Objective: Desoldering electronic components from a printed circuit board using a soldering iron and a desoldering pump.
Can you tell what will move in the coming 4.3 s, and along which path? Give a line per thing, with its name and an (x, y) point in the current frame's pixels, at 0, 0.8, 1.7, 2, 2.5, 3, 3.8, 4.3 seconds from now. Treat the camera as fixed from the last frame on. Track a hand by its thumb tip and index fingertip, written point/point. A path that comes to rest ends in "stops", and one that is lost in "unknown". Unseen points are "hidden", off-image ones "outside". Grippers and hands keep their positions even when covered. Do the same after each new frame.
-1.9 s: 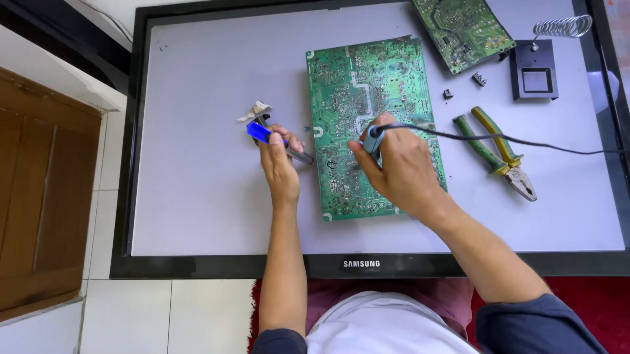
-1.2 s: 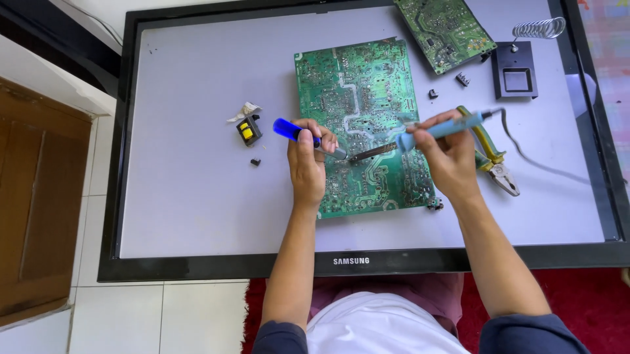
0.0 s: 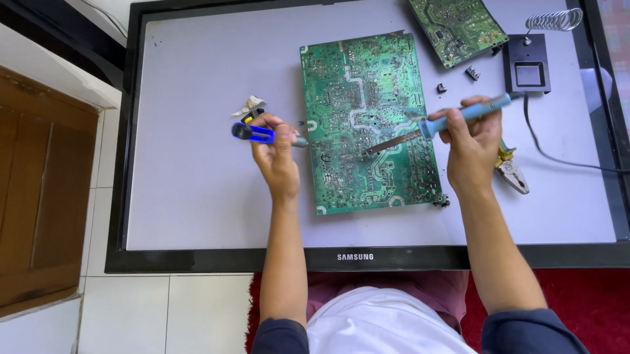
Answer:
light blue soldering iron: (436, 125) (375, 94) (339, 98) (335, 104) (353, 102) (389, 100) (434, 121) (447, 128)
blue and silver desoldering pump: (272, 137) (280, 137) (274, 135) (269, 137) (265, 137) (267, 137) (306, 134) (336, 135)
left hand: (283, 128)/(278, 125) (278, 128)/(295, 134) (273, 129)/(285, 132) (266, 131)/(278, 134) (260, 131)/(273, 135) (262, 130)/(276, 133) (307, 131)/(323, 139) (340, 131)/(355, 139)
right hand: (453, 109)/(466, 106) (365, 75)/(374, 57) (327, 99)/(333, 75) (322, 110)/(341, 85) (334, 106)/(356, 87) (379, 89)/(393, 74) (448, 101)/(461, 105) (462, 110)/(476, 111)

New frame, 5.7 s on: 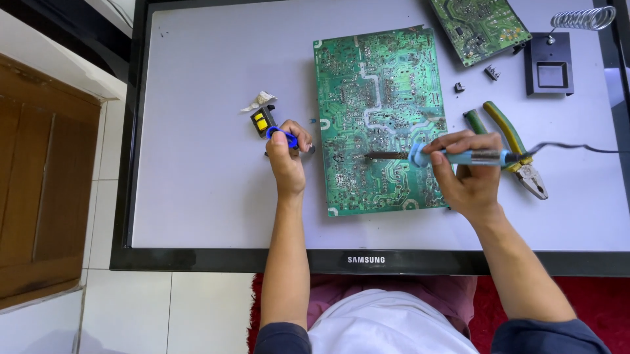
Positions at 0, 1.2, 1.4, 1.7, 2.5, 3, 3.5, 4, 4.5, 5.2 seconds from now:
light blue soldering iron: (430, 155) (434, 112) (423, 101) (422, 102) (443, 115) (434, 114) (429, 120) (437, 128) (440, 137) (450, 108)
blue and silver desoldering pump: (289, 140) (293, 132) (295, 135) (293, 137) (290, 134) (289, 133) (287, 133) (278, 139) (260, 150) (293, 156)
left hand: (277, 130)/(304, 149) (295, 125)/(308, 128) (298, 131)/(312, 134) (295, 130)/(310, 137) (290, 126)/(306, 134) (290, 127)/(306, 135) (287, 125)/(304, 135) (273, 130)/(291, 135) (253, 130)/(269, 141) (294, 135)/(307, 147)
right hand: (432, 151)/(454, 150) (440, 97)/(453, 92) (424, 81)/(439, 79) (426, 79)/(439, 78) (455, 98)/(461, 100) (446, 94)/(453, 92) (432, 111)/(446, 104) (454, 116)/(457, 118) (460, 129)/(460, 131) (465, 96)/(469, 99)

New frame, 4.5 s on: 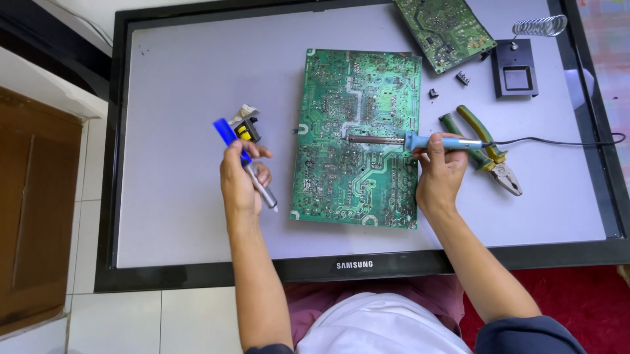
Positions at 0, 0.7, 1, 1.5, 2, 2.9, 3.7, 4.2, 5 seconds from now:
light blue soldering iron: (418, 142) (426, 114) (425, 129) (426, 153) (411, 153) (410, 152) (322, 126) (429, 127) (344, 98)
blue and silver desoldering pump: (245, 162) (279, 167) (288, 149) (269, 152) (286, 139) (288, 148) stops
left hand: (237, 143)/(254, 153) (278, 147)/(292, 158) (291, 129)/(304, 138) (240, 138)/(280, 158) (286, 133)/(308, 138) (290, 125)/(308, 125) (292, 127)/(309, 125) stops
right hand: (436, 133)/(436, 135) (438, 102)/(442, 104) (440, 117)/(444, 119) (439, 143)/(449, 144) (416, 146)/(436, 140) (412, 139)/(435, 140) (320, 136)/(327, 121) (439, 109)/(449, 107) (340, 103)/(341, 94)

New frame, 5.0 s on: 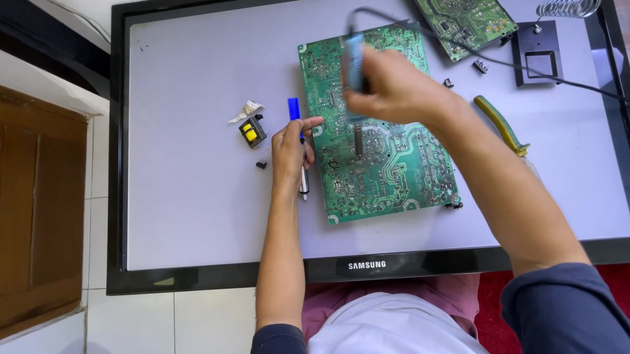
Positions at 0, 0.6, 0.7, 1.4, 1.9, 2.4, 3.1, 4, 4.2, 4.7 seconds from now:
light blue soldering iron: (354, 93) (330, 91) (358, 85) (430, 172) (444, 157) (468, 155) (482, 149) (438, 159) (427, 157) (395, 126)
blue and silver desoldering pump: (299, 148) (298, 147) (297, 149) (256, 148) (322, 147) (337, 148) (344, 144) (291, 145) (296, 139) (291, 135)
left hand: (298, 125)/(321, 119) (298, 123)/(316, 118) (297, 125)/(315, 120) (233, 137)/(260, 136) (311, 140)/(329, 137) (333, 142)/(348, 144) (367, 146)/(363, 139) (269, 137)/(305, 154) (288, 128)/(316, 145) (290, 128)/(308, 130)
right hand: (351, 98)/(352, 88) (330, 111)/(338, 80) (349, 97)/(370, 61) (429, 166)/(449, 169) (456, 145)/(468, 147) (486, 146)/(501, 146) (503, 138)/(515, 140) (444, 148)/(461, 150) (424, 147)/(448, 147) (386, 114)/(413, 117)

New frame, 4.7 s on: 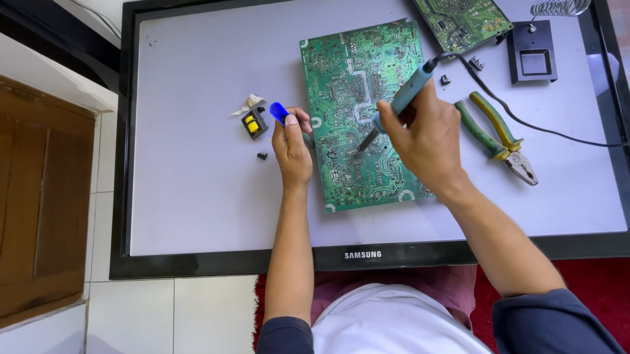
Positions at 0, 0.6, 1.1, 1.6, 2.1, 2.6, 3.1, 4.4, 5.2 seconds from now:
light blue soldering iron: (390, 114) (422, 110) (452, 127) (468, 121) (448, 129) (424, 132) (373, 105) (324, 108) (340, 95)
blue and silver desoldering pump: (291, 124) (288, 136) (327, 134) (341, 133) (276, 134) (280, 134) (280, 127) (273, 130) (269, 131)
left hand: (290, 117)/(307, 119) (274, 128)/(294, 132) (322, 126)/(339, 132) (365, 143)/(356, 127) (282, 128)/(282, 123) (260, 130)/(295, 140) (281, 122)/(292, 124) (271, 125)/(281, 130) (265, 126)/(276, 130)
right hand: (382, 103)/(407, 106) (426, 95)/(440, 91) (466, 115)/(470, 121) (488, 107)/(495, 114) (465, 116)/(470, 120) (430, 117)/(443, 118) (361, 99)/(381, 95) (321, 122)/(333, 105) (331, 100)/(347, 72)

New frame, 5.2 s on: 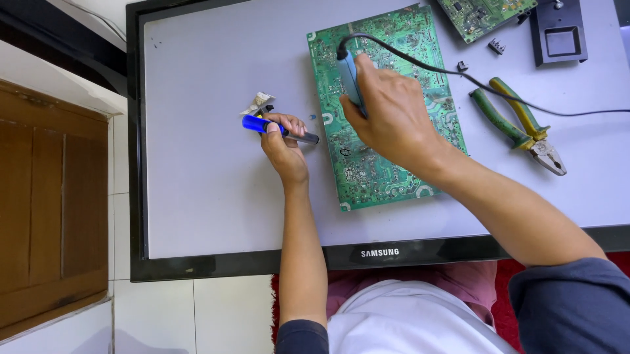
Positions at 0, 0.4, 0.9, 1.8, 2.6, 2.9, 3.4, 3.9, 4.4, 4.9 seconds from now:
light blue soldering iron: (352, 89) (409, 95) (461, 107) (466, 110) (451, 109) (444, 109) (414, 113) (369, 143) (438, 95) (436, 94)
blue and silver desoldering pump: (280, 130) (273, 138) (335, 134) (352, 129) (283, 129) (290, 132) (295, 122) (289, 126) stops
left hand: (276, 125)/(287, 129) (259, 135)/(275, 138) (334, 127)/(347, 137) (375, 131)/(371, 127) (259, 127)/(289, 123) (257, 130)/(299, 136) (287, 113)/(309, 121) (285, 118)/(302, 124) (284, 122)/(297, 127) (283, 124)/(296, 128)
right hand: (344, 95)/(359, 65) (395, 84)/(412, 79) (464, 87)/(477, 85) (473, 89)/(484, 86) (459, 92)/(469, 93) (451, 91)/(461, 91) (402, 105)/(422, 100) (357, 149)/(363, 138) (440, 78)/(447, 78) (440, 81)/(444, 82)

